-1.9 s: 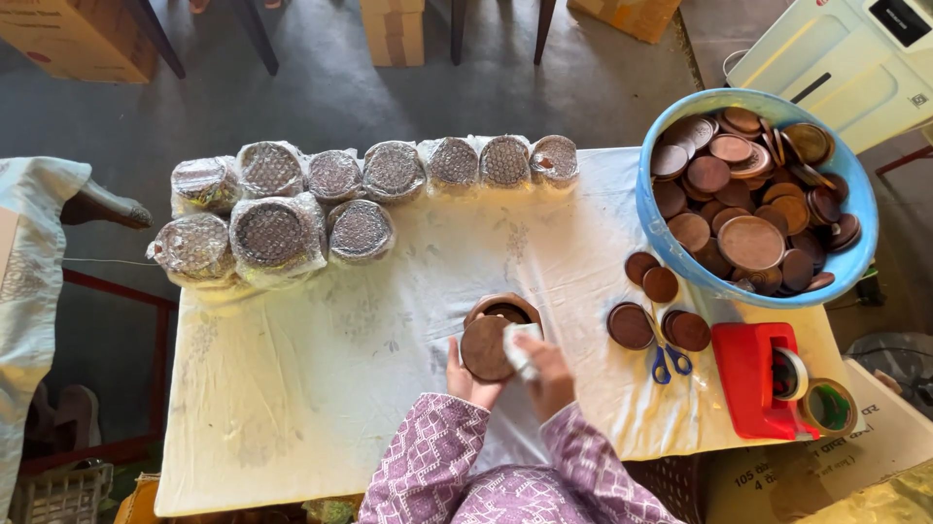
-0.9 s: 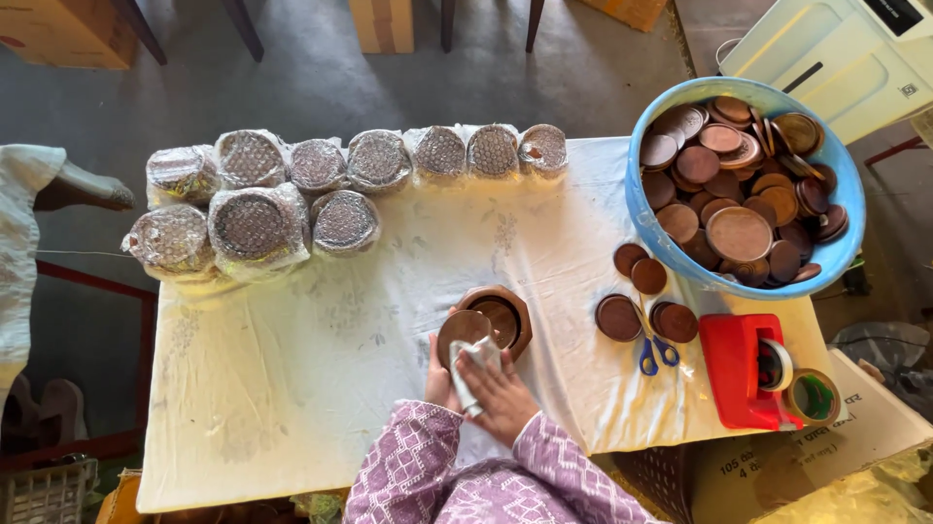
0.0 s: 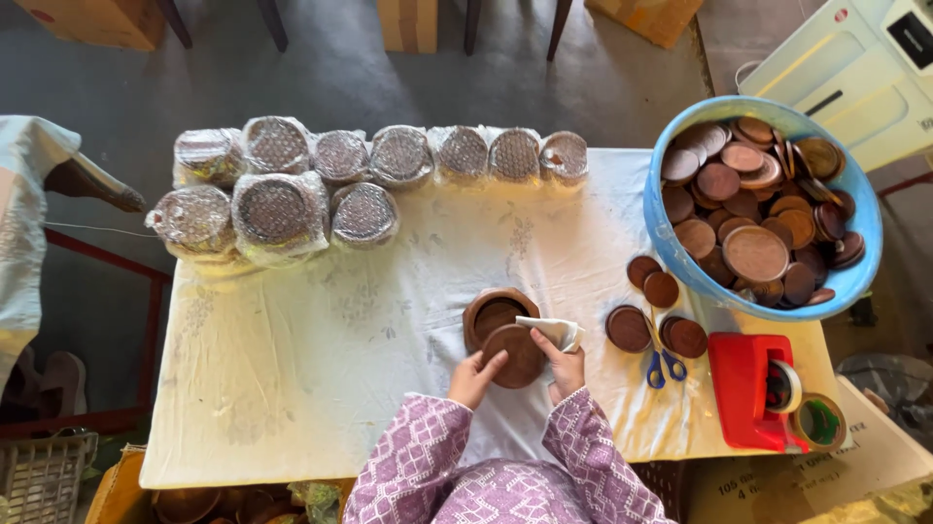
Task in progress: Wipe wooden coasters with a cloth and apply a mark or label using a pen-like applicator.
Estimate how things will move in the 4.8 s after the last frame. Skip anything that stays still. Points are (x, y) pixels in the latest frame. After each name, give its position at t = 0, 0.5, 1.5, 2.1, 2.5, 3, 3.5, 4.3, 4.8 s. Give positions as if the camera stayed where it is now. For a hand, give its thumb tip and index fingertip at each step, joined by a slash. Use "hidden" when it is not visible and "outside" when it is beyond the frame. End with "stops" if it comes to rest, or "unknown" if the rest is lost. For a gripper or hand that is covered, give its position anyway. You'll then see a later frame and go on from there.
round brown wooden coaster: (513, 355) (502, 353) (501, 347) (504, 336) (507, 330) (511, 335) (517, 355) (511, 350) (534, 358)
small white cloth: (555, 332) (517, 354) (517, 367) (536, 348) (504, 369) (509, 364) (532, 324) (512, 339) (536, 321)
left hand: (504, 357)/(500, 344) (478, 338)/(496, 338) (470, 340)/(490, 344) (474, 333)/(486, 321) (472, 326)/(507, 320) (473, 329)/(510, 317) (536, 383)/(505, 325) (470, 336)/(504, 328) (541, 380)/(534, 338)
right hand: (538, 333)/(544, 324) (514, 380)/(505, 343) (508, 387)/(503, 350) (525, 336)/(535, 323) (489, 381)/(488, 351) (503, 383)/(509, 332) (535, 328)/(527, 316) (493, 368)/(495, 331) (556, 326)/(540, 306)

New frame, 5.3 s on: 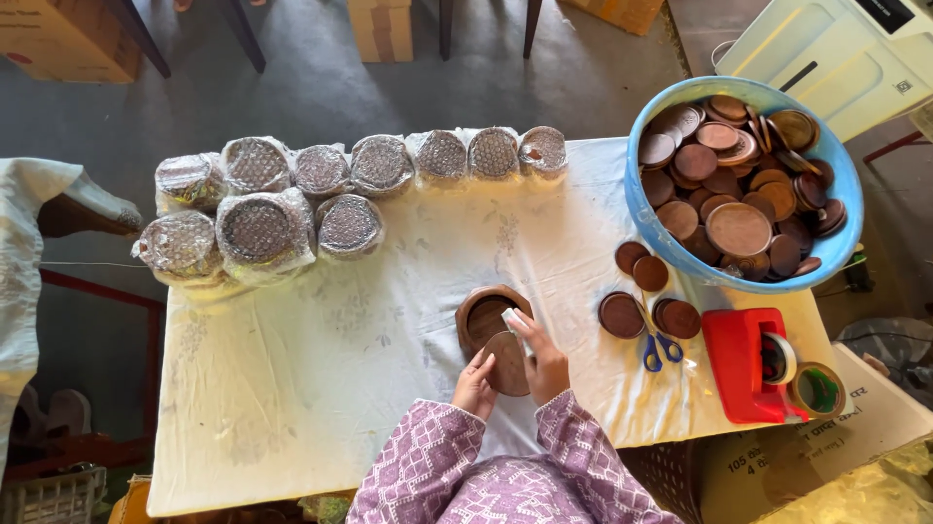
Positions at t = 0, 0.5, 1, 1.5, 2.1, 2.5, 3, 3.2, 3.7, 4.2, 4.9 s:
round brown wooden coaster: (509, 364) (499, 322) (493, 322) (500, 326) stops
small white cloth: (512, 317) (545, 387) (538, 372) (527, 371) (532, 351) (539, 348) (540, 371) (545, 367) (555, 357) (552, 358) (549, 343)
octagonal wooden coaster holder: (494, 323) (494, 323) (494, 323) (494, 323) (492, 330) (499, 337) (502, 333) stops
left hand: (490, 353)/(496, 336) (495, 337)/(514, 317) (493, 360)/(489, 332) (490, 366)/(485, 337) (464, 321)/(455, 305) (471, 329)/(464, 311) (486, 351)/(476, 330) (495, 372)/(485, 351) (503, 370)/(484, 326) (513, 381)/(474, 321) (511, 380)/(472, 323)
right hand: (528, 345)/(515, 317) (549, 378)/(539, 381) (522, 354)/(523, 348) (512, 352)/(510, 336) (520, 336)/(534, 329) (527, 339)/(541, 334) (524, 361)/(524, 336) (518, 376)/(508, 353) (536, 343)/(551, 321) (540, 345)/(555, 343) (532, 337)/(546, 342)

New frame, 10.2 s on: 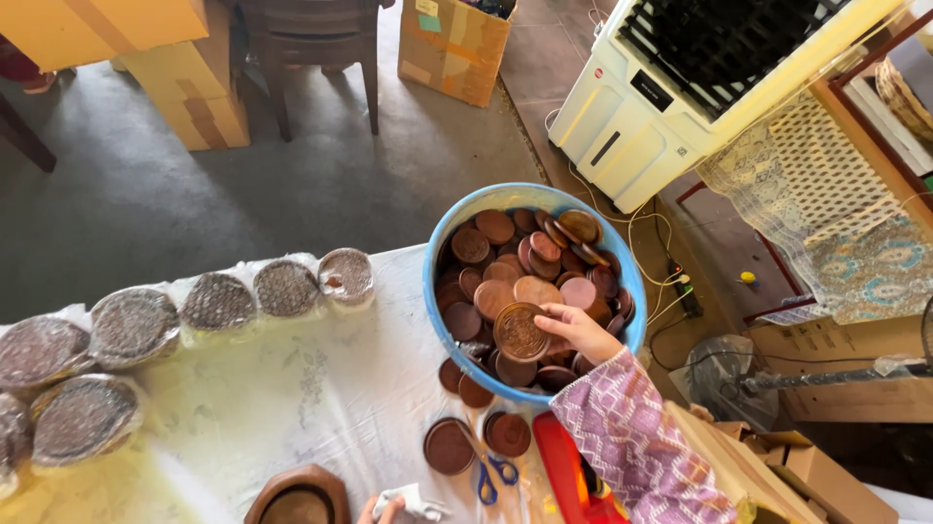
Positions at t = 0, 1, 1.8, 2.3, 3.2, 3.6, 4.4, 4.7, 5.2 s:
small white cloth: hidden (402, 473) (405, 437) (358, 441) (369, 365) (373, 363) (371, 472) (370, 494) (359, 488)
carved wooden coaster: hidden (470, 433) (453, 427) (414, 411) (418, 418) stops
large carved wooden coaster: (522, 332) (550, 289) (550, 289) (544, 273) (404, 354) (408, 354) (408, 354) (408, 354) hidden
large plain wooden coaster: hidden (616, 400) (616, 400) (616, 400) (616, 400) (616, 400) (538, 401) (439, 368) (421, 343)
right hand: (544, 316)/(533, 311) (497, 454)/(514, 431) (563, 324)/(569, 322) (552, 290)/(558, 277) (484, 435)/(480, 427) (488, 403)/(496, 388) (566, 411)/(571, 398) (459, 377)/(462, 369) (449, 351)/(459, 350)

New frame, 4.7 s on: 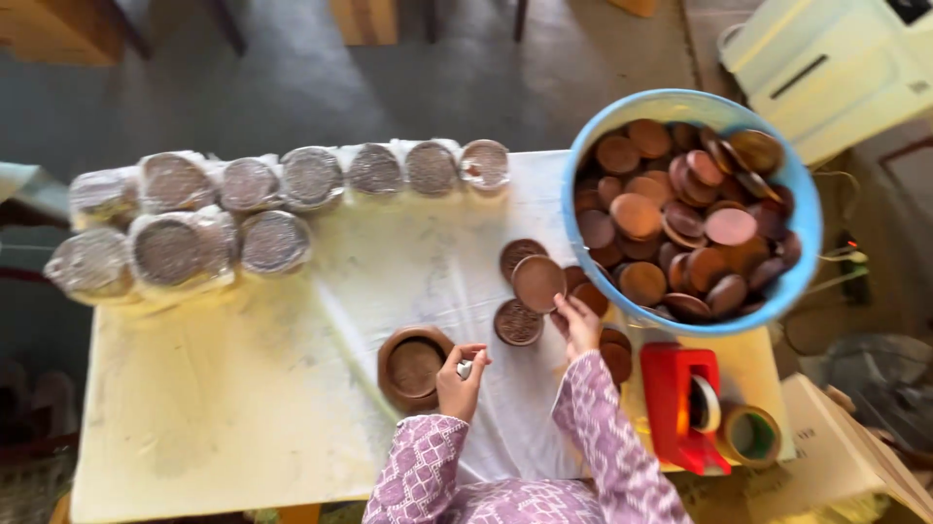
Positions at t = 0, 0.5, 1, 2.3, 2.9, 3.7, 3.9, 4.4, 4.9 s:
small white cloth: (465, 368) (456, 361) (458, 360) (534, 346) (523, 353) (510, 362) (507, 357) (515, 364) (521, 397)
large plain wooden coaster: (539, 284) (526, 258) (520, 248) stops
small wooden coaster: (590, 300) (590, 300) (590, 300) (590, 300) (587, 300) (541, 373) (599, 341) stops
left hand: (479, 351)/(479, 347) (472, 344)/(473, 341) (475, 344)/(476, 339) (548, 332)/(547, 323) (588, 300)/(571, 279) (542, 365)/(529, 360) (538, 355)/(531, 346) (541, 361)/(540, 357) (571, 408)/(585, 378)
right hand: (556, 297)/(559, 292) (551, 272)/(560, 275) (580, 346)/(589, 343) (593, 338)/(620, 314) (601, 354)/(618, 323) (531, 394)/(539, 343) (579, 361)/(595, 317) (597, 357)/(586, 315) (596, 363)/(588, 325)

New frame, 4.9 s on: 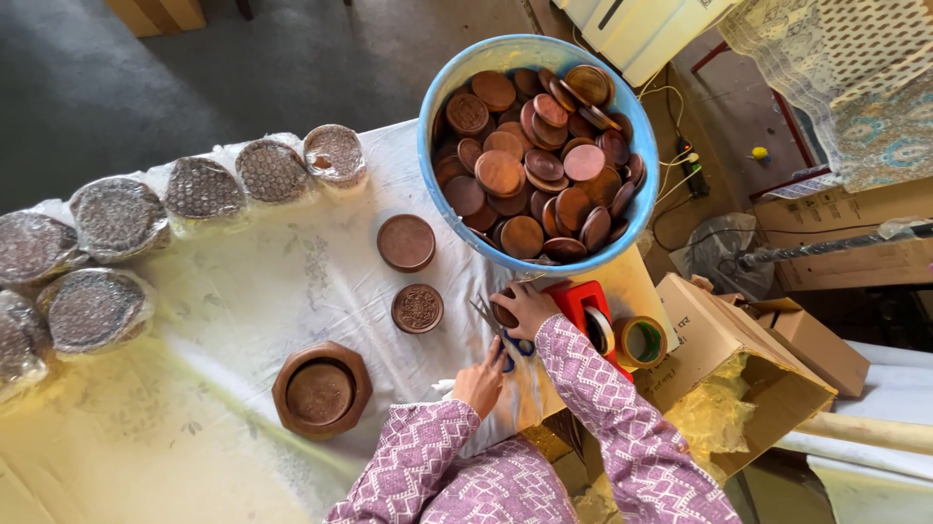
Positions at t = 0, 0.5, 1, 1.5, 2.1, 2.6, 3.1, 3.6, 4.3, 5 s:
small white cloth: (445, 386) (429, 350) (407, 377) (408, 400) (407, 408) (407, 413) (410, 425) (412, 431) (407, 421) hidden
small wooden coaster: (506, 307) (461, 272) stops
reddish-brown rimmed wooden coaster: hidden hidden hidden hidden (509, 151) (509, 144) (483, 206) (425, 297) (419, 303) (415, 306)
left hand: (495, 382)/(502, 349) (451, 340)/(449, 335) (400, 332)/(401, 327) (392, 348)/(396, 337) (388, 353)/(391, 345) (387, 359)/(392, 350) (390, 371)/(392, 361) (392, 379)/(396, 367) (394, 358)/(403, 349) (418, 369)/(419, 359)
right hand: (509, 332)/(493, 297) (475, 293)/(448, 263) (460, 307)/(452, 256) (492, 197)/(490, 167) (529, 159)/(545, 139) (498, 166)/(513, 127) (497, 215)/(505, 204) (425, 328)/(418, 308) (539, 245)/(538, 239) (431, 330)/(400, 278)

